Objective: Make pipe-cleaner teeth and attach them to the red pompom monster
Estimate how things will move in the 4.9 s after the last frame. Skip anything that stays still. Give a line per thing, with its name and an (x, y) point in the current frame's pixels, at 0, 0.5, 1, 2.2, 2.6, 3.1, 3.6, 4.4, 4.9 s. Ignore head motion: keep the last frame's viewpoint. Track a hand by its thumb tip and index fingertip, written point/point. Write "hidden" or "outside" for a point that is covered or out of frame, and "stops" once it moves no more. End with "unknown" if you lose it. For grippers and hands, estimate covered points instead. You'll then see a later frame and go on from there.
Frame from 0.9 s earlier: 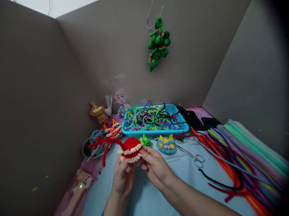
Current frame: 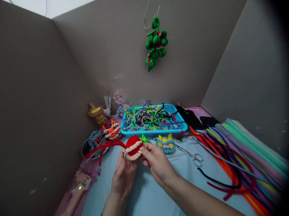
red pipe-cleaner monster with white teeth: (133, 148) (126, 157) (126, 158) (136, 158) (137, 159) (137, 158) (136, 162) (137, 162) (137, 158)
left hand: (124, 158)/(128, 146) (130, 167)/(119, 147) (128, 163)/(118, 156) (136, 168)/(140, 172) (137, 169)/(141, 173) (136, 167)/(141, 166) (135, 161)/(139, 168) (135, 163)/(139, 169) (137, 165)/(140, 170)
right hand: (140, 146)/(139, 150) (133, 163)/(133, 168) (133, 163)/(134, 168) (145, 161)/(145, 166) (145, 161)/(145, 166) (145, 164)/(145, 167) (140, 162)/(138, 167) (142, 161)/(140, 165) (145, 159)/(145, 163)

